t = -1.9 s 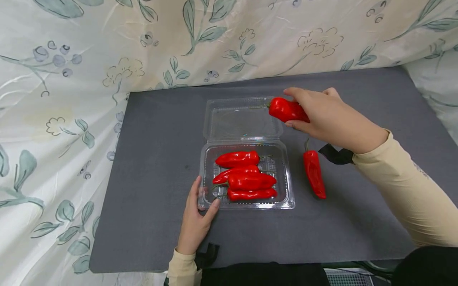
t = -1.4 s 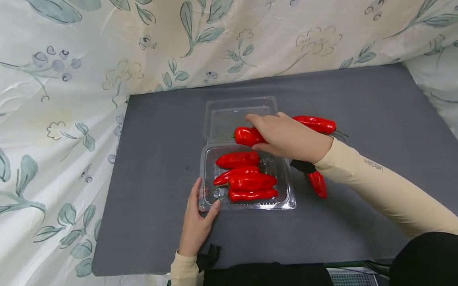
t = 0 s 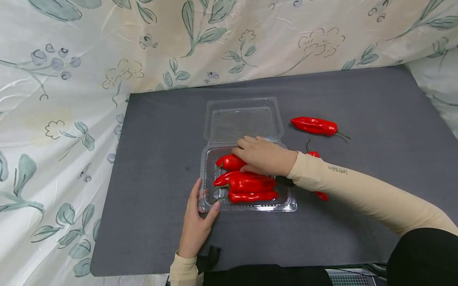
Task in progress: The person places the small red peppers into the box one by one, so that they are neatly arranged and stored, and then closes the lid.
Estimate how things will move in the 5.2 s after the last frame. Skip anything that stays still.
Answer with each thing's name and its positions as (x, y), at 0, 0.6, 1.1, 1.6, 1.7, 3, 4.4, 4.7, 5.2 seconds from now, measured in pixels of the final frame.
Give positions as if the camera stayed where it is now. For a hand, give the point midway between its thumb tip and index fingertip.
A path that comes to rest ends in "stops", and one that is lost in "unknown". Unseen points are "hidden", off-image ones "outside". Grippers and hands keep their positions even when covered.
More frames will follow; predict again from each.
red pepper: (315, 126) (315, 126) (315, 126) (315, 126) (315, 126) (313, 125) (315, 118) (315, 114) (307, 110)
right hand: (239, 164) (243, 158) (260, 144) (287, 123) (294, 120) (321, 127) (324, 123) (324, 120) (316, 116)

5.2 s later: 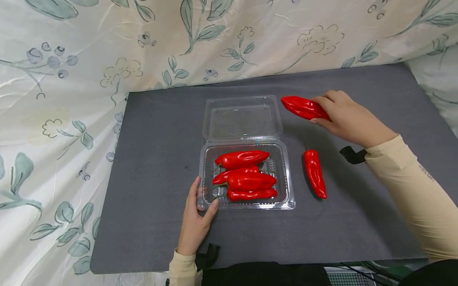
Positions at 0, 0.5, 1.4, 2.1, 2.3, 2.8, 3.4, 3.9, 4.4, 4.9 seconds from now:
red pepper: (306, 108) (297, 109) (266, 136) (244, 179) (246, 190) stops
right hand: (315, 114) (308, 114) (279, 142) (258, 183) (258, 192) (257, 197) (259, 192) (290, 160) (314, 147) (313, 160)

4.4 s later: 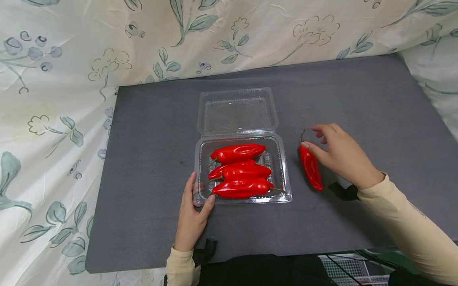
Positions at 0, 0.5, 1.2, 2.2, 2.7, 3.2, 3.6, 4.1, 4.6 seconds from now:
red pepper: (310, 166) (310, 165) (314, 164) (332, 145) (329, 129) (302, 118) (273, 119) (240, 144) (238, 162)
right hand: (310, 141) (309, 153) (310, 154) (328, 134) (325, 117) (297, 111) (269, 119) (238, 147) (237, 166)

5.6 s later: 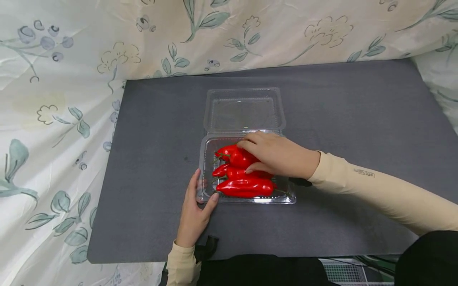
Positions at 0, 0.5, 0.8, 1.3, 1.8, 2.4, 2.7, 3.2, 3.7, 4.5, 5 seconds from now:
red pepper: (228, 152) (228, 152) (228, 152) (228, 152) (228, 152) (228, 152) (251, 148) (265, 144) stops
red pepper: (246, 187) (246, 187) (246, 187) (246, 187) (246, 187) (246, 187) (252, 185) (271, 181) stops
red pepper: (245, 158) (258, 161) (258, 161) (258, 161) (258, 161) (258, 161) (264, 159) (280, 154) (285, 152) stops
clear plastic box with hinged lid: (245, 149) (245, 149) (245, 149) (245, 149) (246, 149) (247, 148) (250, 144) (265, 140) (269, 135) (276, 147) (275, 158)
left hand: (210, 182) (208, 184) (185, 173) (190, 122) (210, 117) (213, 113) (216, 108) (226, 105) (226, 99) (219, 117) (223, 169)
right hand: (245, 162) (260, 148) (275, 128) (297, 108) (284, 111) (283, 113) (287, 108) (299, 103) (307, 90) (338, 106) (335, 156)

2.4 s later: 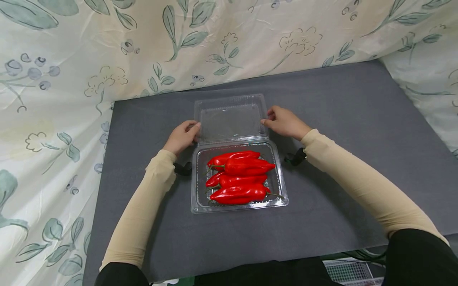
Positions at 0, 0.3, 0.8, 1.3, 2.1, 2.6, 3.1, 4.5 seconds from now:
red pepper: (235, 156) (238, 154) (251, 149) stops
red pepper: (240, 194) (243, 190) (261, 184) stops
red pepper: (249, 167) (252, 163) (267, 157) (270, 155) stops
clear plastic box with hinged lid: (235, 155) (238, 150) (252, 145) (255, 140) (259, 150) (261, 161) (261, 164) (259, 164)
left hand: (200, 124) (202, 119) (212, 115) (211, 110) (203, 127) (212, 176) (218, 190) (224, 200)
right hand: (267, 118) (269, 114) (280, 108) (285, 96) (312, 108) (315, 153) (311, 172) (307, 189)

